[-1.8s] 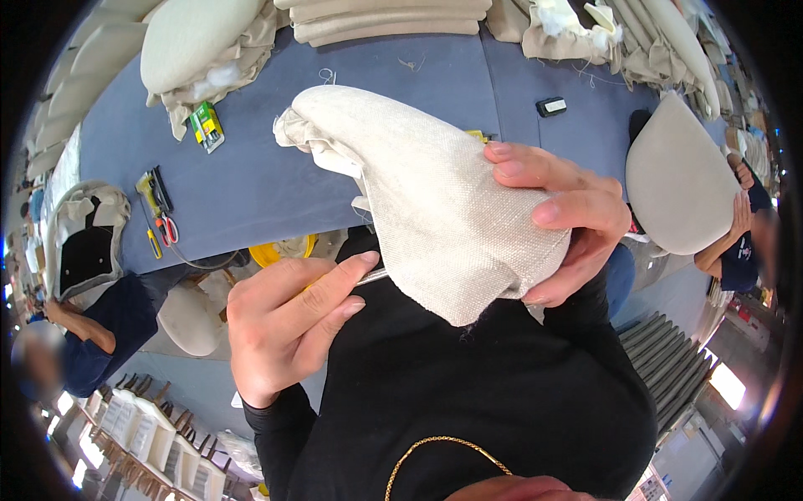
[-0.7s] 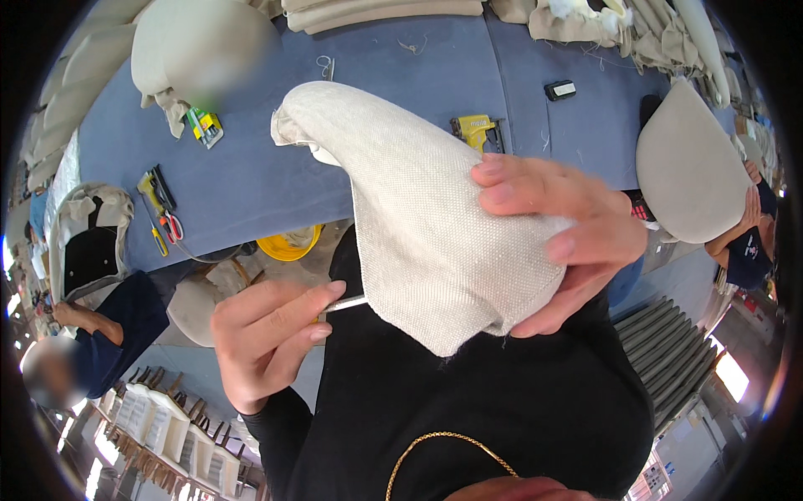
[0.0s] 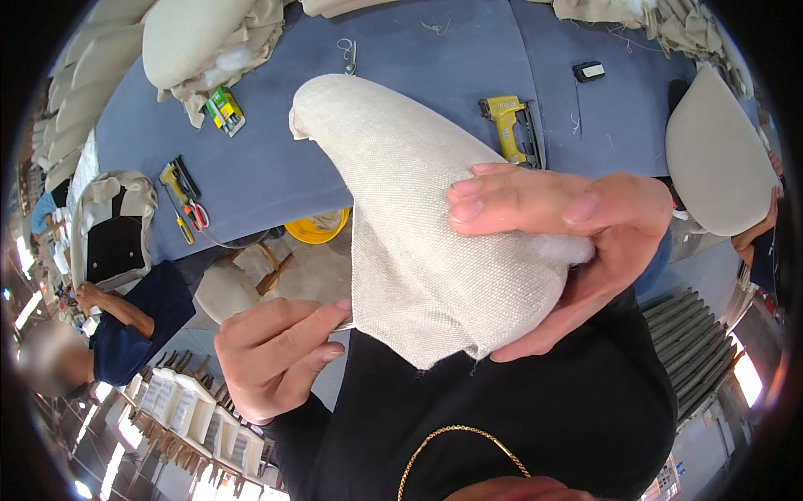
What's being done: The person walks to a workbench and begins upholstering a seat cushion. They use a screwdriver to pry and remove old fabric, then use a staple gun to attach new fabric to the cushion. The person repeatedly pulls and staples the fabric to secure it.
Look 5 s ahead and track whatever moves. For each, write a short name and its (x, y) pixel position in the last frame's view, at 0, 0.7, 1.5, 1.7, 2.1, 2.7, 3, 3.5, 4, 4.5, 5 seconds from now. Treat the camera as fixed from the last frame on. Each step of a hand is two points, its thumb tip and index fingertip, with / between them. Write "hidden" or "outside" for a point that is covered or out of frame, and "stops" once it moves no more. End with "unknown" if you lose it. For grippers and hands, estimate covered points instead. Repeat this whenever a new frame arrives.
beige fabric-covered seat cushion: (429, 219) (426, 221) (439, 209) (440, 204) (421, 202) (411, 202) (415, 194) (434, 179) (478, 190) (484, 209) (501, 176)
yellow-handled screwdriver: (341, 327) (332, 321) (339, 313) (340, 307) (335, 303) (316, 298) (311, 285) (315, 276) (345, 75) (584, 42) (552, 58)
wad of white stuffing: (561, 249) (567, 248) (584, 235) (585, 223) (574, 207) (559, 206) (562, 196) (582, 174) (614, 153) hidden hidden
left hand: (346, 351)/(340, 306) (331, 348)/(327, 301) (334, 344)/(332, 296) (330, 338)/(328, 288) (338, 327)/(336, 280) (314, 326)/(309, 277) (306, 314)/(307, 267) (286, 297)/(299, 264) (353, 155)/(319, 115) (539, 217)/(556, 47) (502, 224)/(500, 56)
right hand: (496, 335)/(548, 198) (495, 333)/(589, 150) (493, 327)/(605, 146) (489, 320)/(608, 133) (487, 307)/(580, 95) (487, 304)/(565, 113) (484, 309)/(556, 99) (515, 298)/(563, 176) (560, 273)/(587, 122) (623, 138)/(549, 85) (615, 136)/(535, 80)

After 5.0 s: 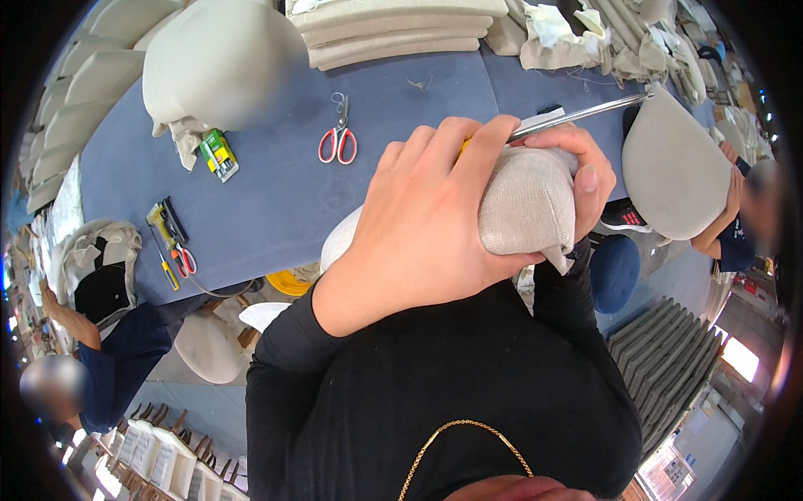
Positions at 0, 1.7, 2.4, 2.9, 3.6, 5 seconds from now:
beige fabric-covered seat cushion: (502, 213) (470, 247) (470, 247) (470, 247) (493, 160) (483, 145)
yellow-handled screwdriver: (546, 124) (451, 19) (408, 8) outside (339, 32) (473, 135)
wad of white stuffing: hidden (530, 89) (507, 69) (591, 161) hidden hidden
small tuft of white stuffing: hidden hidden hidden (484, 22) (403, 59) (548, 78)
left hand: (512, 247)/(514, 125) (490, 84)/(470, 85) (460, 47)/(453, 61) (463, 22)/(468, 12) (408, 66)/(403, 55) (451, 158)/(455, 143)
right hand: (589, 174)/(529, 138) (502, 79)/(499, 32) (508, 60)/(490, 67) (612, 176)/(573, 121) (553, 133)/(559, 91) (558, 67)/(558, 57)

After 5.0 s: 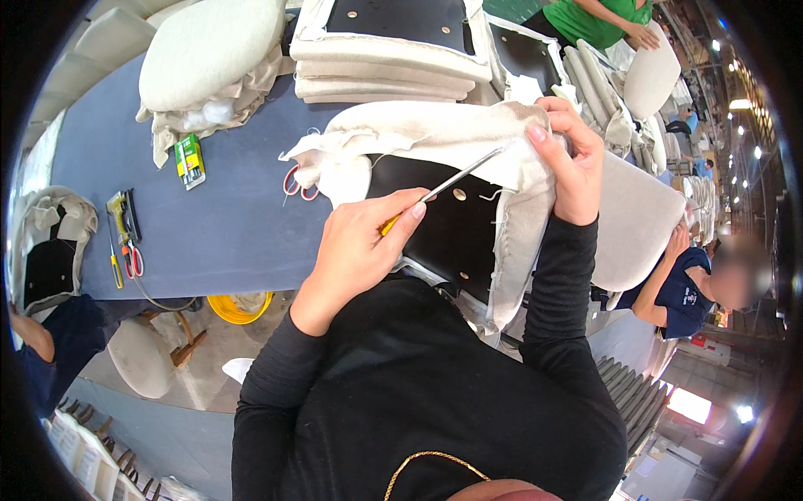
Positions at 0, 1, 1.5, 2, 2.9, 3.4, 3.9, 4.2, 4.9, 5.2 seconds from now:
beige fabric-covered seat cushion: (445, 200) (454, 209) (452, 219) (437, 237) (427, 253) (422, 258) (424, 258) (419, 258) (412, 252) (416, 244)
yellow-handled screwdriver: (439, 189) (432, 193) (403, 239) (382, 253) (360, 295) (347, 291) (340, 300) (337, 298) (332, 281) (267, 302)
wad of white stuffing: hidden hidden (566, 224) (555, 240) (536, 246) (534, 255) (535, 252) (532, 252) (521, 237) (523, 233)
left hand: (416, 208)/(421, 195) (409, 210)/(408, 202) (391, 245)/(398, 232) (373, 262)/(381, 239) (355, 306)/(356, 277) (344, 300)/(346, 274) (338, 309)/(339, 283) (334, 305)/(337, 283) (334, 295)/(336, 263) (255, 293)/(256, 264)
right hand: (528, 137)/(531, 129) (551, 159)/(544, 133) (535, 287)/(534, 204) (512, 306)/(517, 227) (488, 326)/(534, 235) (481, 343)/(542, 227) (484, 337)/(544, 236) (490, 336)/(521, 266) (492, 320)/(508, 259) (486, 313)/(499, 256)

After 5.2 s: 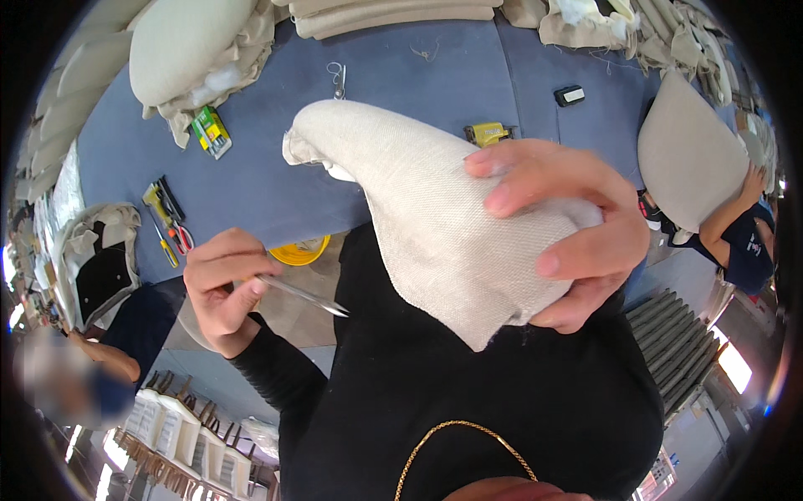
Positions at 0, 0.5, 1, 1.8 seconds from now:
beige fabric-covered seat cushion: (442, 213) (460, 242) (465, 292) (465, 292)
yellow-handled screwdriver: (289, 289) (317, 163) (491, 72) (286, 67)
wad of white stuffing: (580, 214) (591, 184) (508, 152) (553, 101)
left hand: (272, 286)/(272, 249) (317, 192)/(311, 174) (473, 134)/(453, 116) (397, 96)/(387, 106)
right hand: (524, 313)/(539, 261) (540, 239)/(535, 134) (527, 118)/(475, 38) (567, 78)/(535, 89)

